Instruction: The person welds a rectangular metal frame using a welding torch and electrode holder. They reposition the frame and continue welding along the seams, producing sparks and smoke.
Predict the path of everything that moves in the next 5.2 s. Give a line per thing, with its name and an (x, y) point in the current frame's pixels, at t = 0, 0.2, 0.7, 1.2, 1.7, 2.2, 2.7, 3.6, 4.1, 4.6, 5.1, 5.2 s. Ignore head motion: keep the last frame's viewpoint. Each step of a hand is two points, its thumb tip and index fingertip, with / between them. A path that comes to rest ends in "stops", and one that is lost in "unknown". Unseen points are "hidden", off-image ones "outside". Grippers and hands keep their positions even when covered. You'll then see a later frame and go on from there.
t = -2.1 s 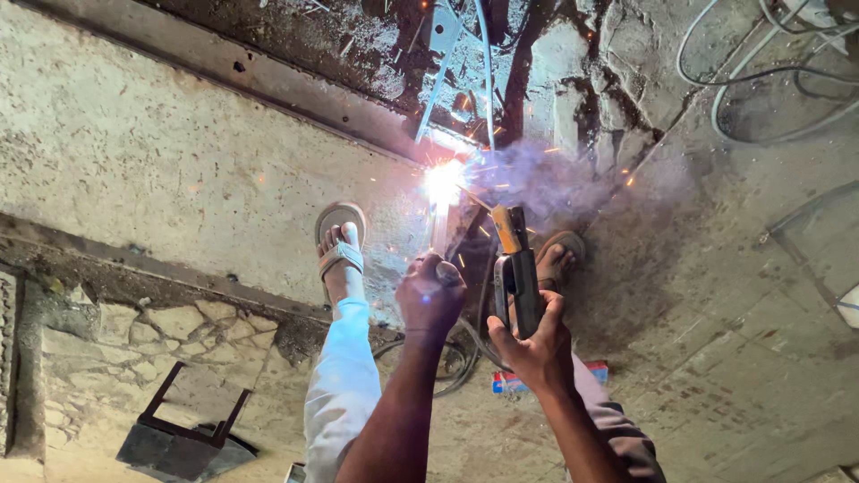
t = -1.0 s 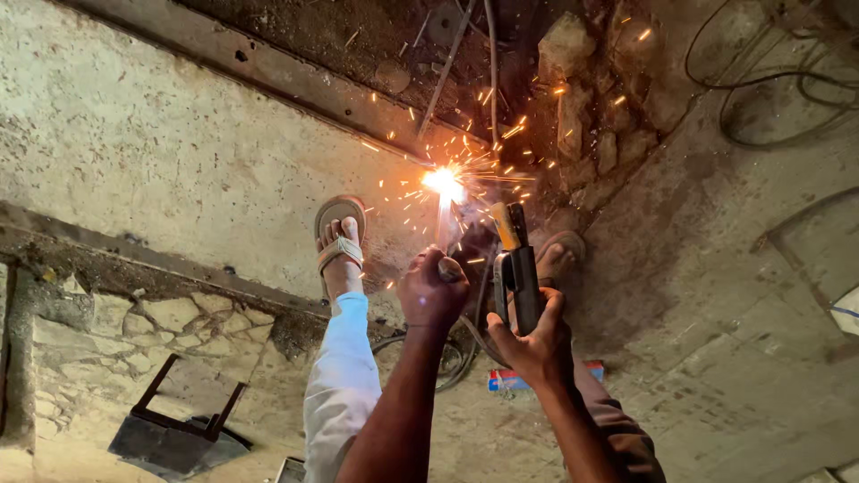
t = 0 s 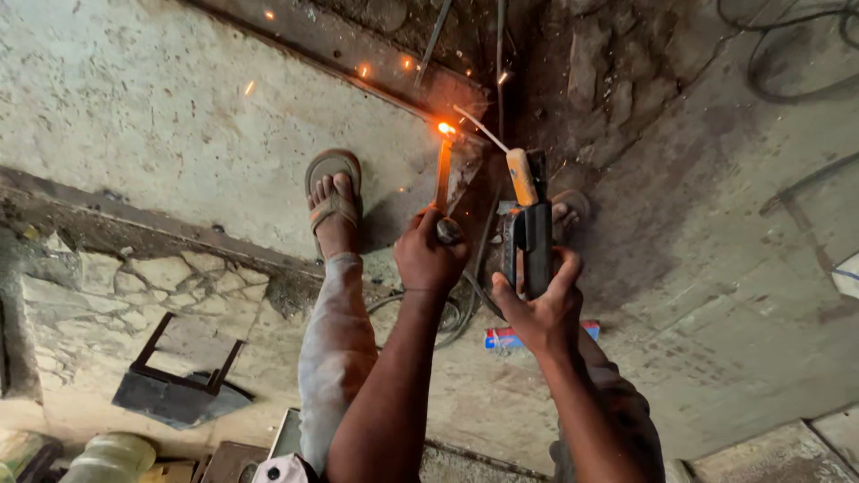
black and orange electrode holder with welding rod: (532, 223) (531, 223) (529, 220) (496, 214) (475, 184) (456, 191) (454, 177) (441, 175) stops
metal hand tool with flat bar and round-ended handle: (442, 199) (442, 200) (443, 206) (368, 177) (370, 166) stops
left hand: (453, 233)/(443, 215) (452, 232)/(444, 222) (454, 240)/(444, 218) (379, 201)/(358, 189) (383, 194)/(371, 179) (385, 196)/(371, 181) (393, 194)/(373, 177) (399, 199)/(380, 192) (398, 194)/(383, 193) (398, 194)/(385, 191) (400, 193)/(389, 194) (401, 195)/(383, 190)
right hand: (497, 276)/(549, 252) (495, 278)/(547, 254) (492, 278)/(548, 250) (466, 276)/(515, 239) (448, 247)/(501, 213) (435, 252)/(485, 217) (424, 237)/(473, 205) (416, 240)/(466, 207) (418, 235)/(463, 205) (419, 236)/(464, 206) (420, 230)/(463, 201) (419, 231)/(465, 197)

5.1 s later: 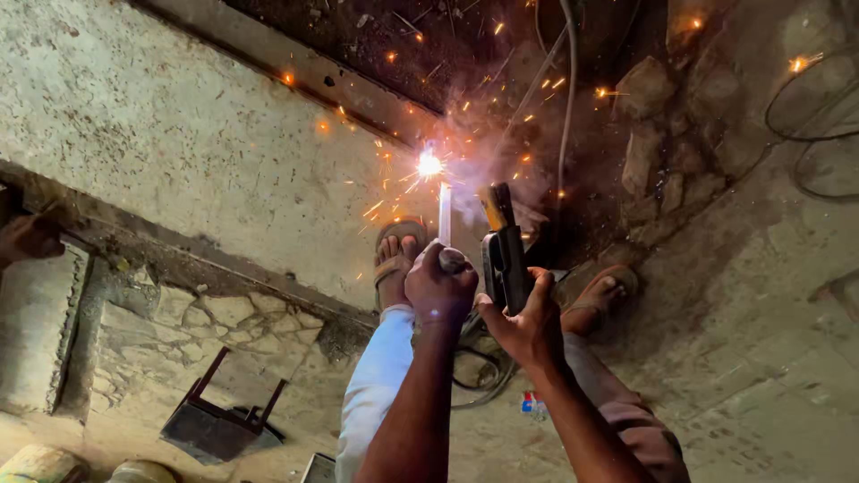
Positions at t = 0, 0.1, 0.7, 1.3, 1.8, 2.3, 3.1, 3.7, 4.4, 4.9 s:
black and orange electrode holder with welding rod: (506, 246) (506, 245) (503, 245) (506, 242) (507, 240) (508, 238) (548, 242) (519, 218) (460, 226) (442, 217)
metal hand tool with flat bar and round-ended handle: (446, 236) (446, 235) (446, 234) (448, 233) (448, 231) (448, 230) (447, 225) (444, 219) (362, 202) (363, 211)
left hand: (464, 261)/(454, 260) (465, 262)/(449, 257) (465, 264)/(454, 258) (467, 259)/(454, 252) (463, 254)/(454, 254) (466, 254)/(454, 254) (464, 255)/(448, 229) (455, 252)/(449, 238) (362, 226)/(354, 208) (364, 239)/(357, 218)
right hand: (482, 297)/(522, 273) (480, 297)/(525, 270) (479, 300)/(522, 273) (480, 298)/(522, 274) (483, 295)/(520, 273) (484, 292)/(523, 267) (504, 293)/(558, 270) (481, 271)/(540, 249) (422, 271)/(481, 242) (404, 271)/(466, 253)

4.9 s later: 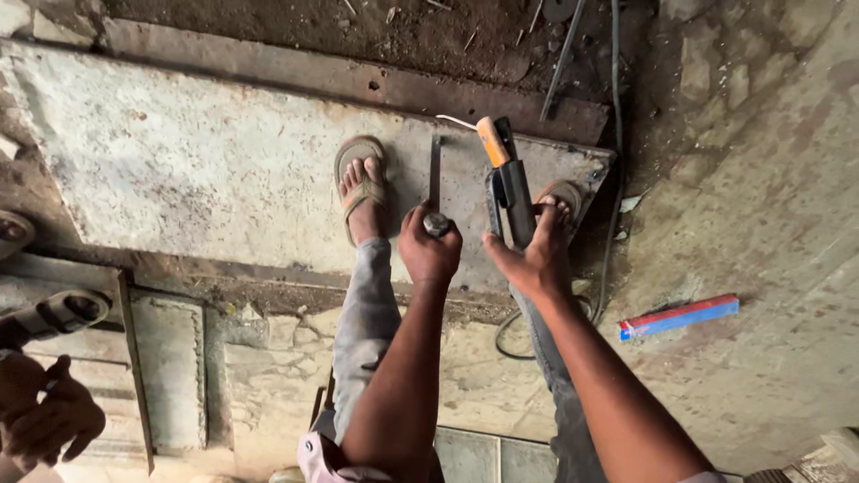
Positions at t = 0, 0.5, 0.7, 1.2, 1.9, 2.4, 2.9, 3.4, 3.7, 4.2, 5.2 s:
black and orange electrode holder with welding rod: (510, 180) (501, 188) (505, 187) (511, 186) (508, 186) (511, 183) (506, 184) (518, 181) (539, 178) (507, 179) (510, 181)
right hand: (491, 241)/(541, 207) (479, 243)/(554, 195) (486, 248)/(549, 208) (489, 244)/(545, 207) (487, 247)/(549, 207) (491, 245)/(545, 207) (486, 241)/(552, 194) (499, 236)/(529, 219) (523, 219)/(531, 216) (488, 237)/(529, 208) (490, 241)/(542, 201)

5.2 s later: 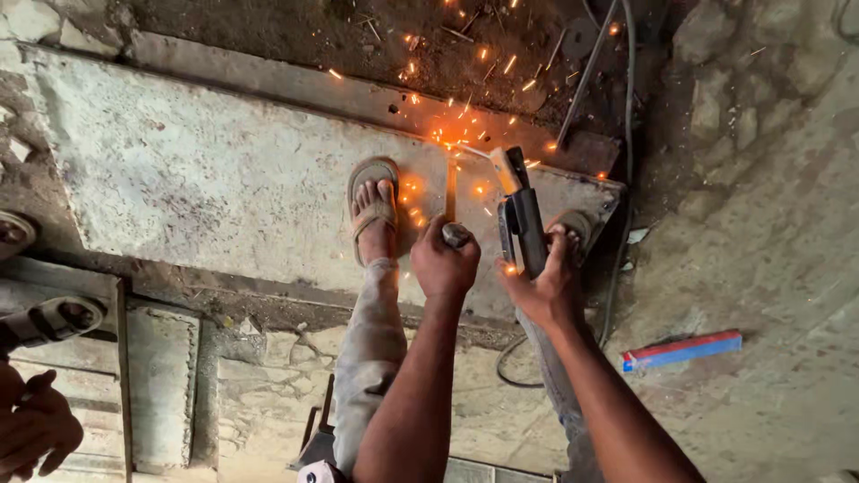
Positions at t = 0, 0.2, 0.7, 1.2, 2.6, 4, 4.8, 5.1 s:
left hand: (461, 235)/(450, 225) (469, 237)/(462, 234) (462, 231)/(449, 221) (467, 239)/(454, 234) (477, 241)/(466, 240) (480, 232)/(469, 230) (478, 231)/(465, 224) (482, 237)/(471, 231)

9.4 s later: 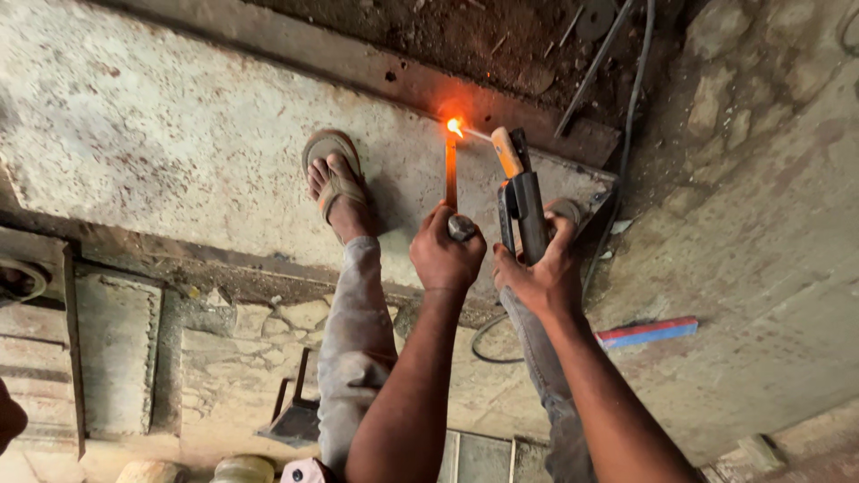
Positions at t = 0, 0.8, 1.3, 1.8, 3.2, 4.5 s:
black and orange electrode holder with welding rod: (522, 192) (514, 190) (524, 186) (521, 189) (522, 199) (589, 174)
metal hand tool with flat bar and round-ended handle: (452, 200) (453, 199) (455, 199) (454, 200) (431, 187) (381, 185)
left hand: (464, 223)/(456, 218) (475, 228)/(461, 220) (469, 223)/(461, 223) (471, 223)/(460, 220) (445, 205)/(428, 193) (384, 202)/(367, 192)
right hand: (499, 248)/(549, 215) (495, 248)/(547, 214) (497, 246)/(551, 210) (496, 251)/(545, 218) (497, 254)/(550, 221) (547, 240)/(618, 212)

